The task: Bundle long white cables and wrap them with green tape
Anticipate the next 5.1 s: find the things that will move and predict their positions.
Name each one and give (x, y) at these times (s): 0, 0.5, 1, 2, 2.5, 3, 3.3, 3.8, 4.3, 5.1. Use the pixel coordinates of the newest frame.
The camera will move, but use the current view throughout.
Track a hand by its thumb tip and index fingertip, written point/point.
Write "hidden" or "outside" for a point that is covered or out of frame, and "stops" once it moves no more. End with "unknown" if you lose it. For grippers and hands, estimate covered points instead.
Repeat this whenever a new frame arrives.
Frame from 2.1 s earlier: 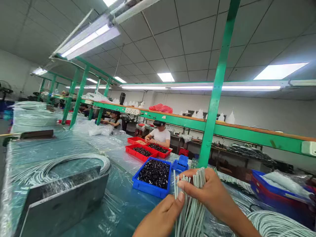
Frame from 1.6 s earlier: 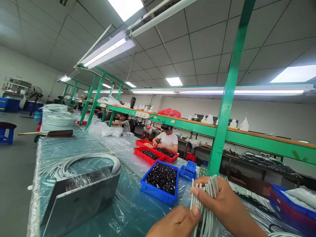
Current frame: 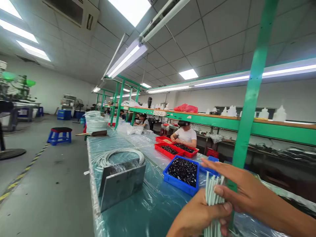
bundle of long white cables: (213, 204) (215, 214) (216, 229) (216, 218) (216, 217) (218, 220) (217, 222) (216, 228) (216, 229) (211, 206)
left hand: (234, 207)/(231, 212) (239, 206)/(235, 211) (235, 207)/(228, 213) (237, 198)/(244, 203) (238, 199)/(236, 215) (238, 204)/(230, 210) (235, 208)/(229, 209) (238, 217)/(239, 194) (241, 201)/(234, 198) (213, 155)/(210, 151)
right hand: (215, 184)/(202, 160) (204, 185)/(187, 174) (202, 193)/(181, 167) (226, 179)/(228, 188) (227, 184)/(225, 185) (228, 192)/(218, 177) (227, 193)/(218, 180) (225, 197)/(211, 183) (238, 210)/(218, 175) (198, 221)/(213, 188)

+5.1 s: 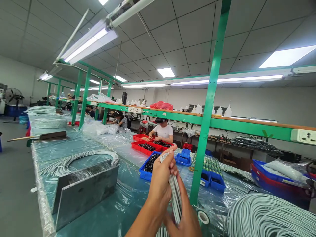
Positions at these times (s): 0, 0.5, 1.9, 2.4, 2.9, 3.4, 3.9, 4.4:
bundle of long white cables: (175, 194) (181, 192) (180, 198) stops
left hand: (177, 149)/(177, 146) (200, 195)/(201, 197) (202, 204)/(198, 192) (201, 206)/(195, 196) (200, 216)/(192, 214) (194, 210)/(191, 209) (192, 210)/(194, 216) (193, 209)/(192, 214)
right hand: (165, 210)/(178, 178) (172, 215)/(169, 193) (191, 178)/(185, 167) (190, 182)/(186, 176) (191, 184)/(192, 180) (191, 188)/(180, 179) (191, 188)/(183, 181) (188, 188)/(183, 180)

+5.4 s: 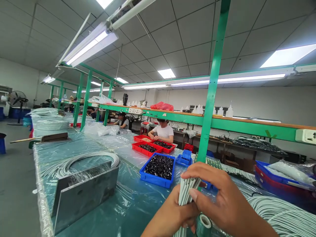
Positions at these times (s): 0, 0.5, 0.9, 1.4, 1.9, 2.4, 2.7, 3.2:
bundle of long white cables: (186, 197) (191, 203) (190, 205) (188, 203) (190, 203) (194, 206) (193, 202) (192, 202)
left hand: (206, 208)/(197, 199) (208, 217)/(202, 205) (210, 219)/(204, 205) (210, 217)/(201, 206) (211, 216)/(203, 207) (214, 221)/(203, 212) (212, 208)/(201, 200) (210, 207)/(202, 203)
right hand: (192, 191)/(183, 183) (196, 190)/(195, 194) (192, 190)/(193, 194) (193, 191)/(187, 186) (196, 193)/(190, 194) (195, 190)/(193, 193) (192, 184)/(188, 185) (193, 184)/(186, 170)

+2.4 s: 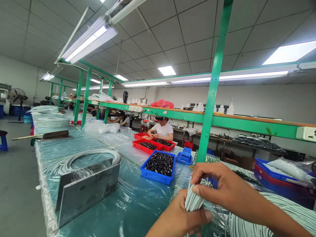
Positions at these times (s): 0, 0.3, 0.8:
left hand: (214, 215)/(203, 207) (213, 203)/(201, 195) (210, 202)/(202, 199)
right hand: (195, 186)/(194, 189) (193, 180)/(189, 181) (194, 180)/(187, 166)

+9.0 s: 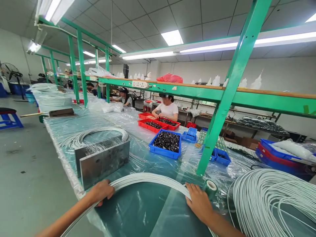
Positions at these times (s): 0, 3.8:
bundle of long white cables: (148, 178) (148, 211)
left hand: (109, 194)/(109, 193) outside/(166, 219)

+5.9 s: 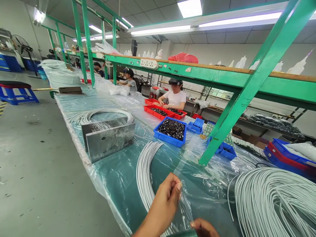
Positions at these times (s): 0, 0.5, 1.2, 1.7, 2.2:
bundle of long white cables: (146, 188) (146, 188) (148, 200) stops
green tape roll: hidden (214, 214) (181, 204) (161, 211) (170, 219)
left hand: (181, 181)/(179, 190) (157, 228)/(171, 208) (148, 221)/(158, 208) (144, 223)/(159, 198) (147, 220)/(157, 210)

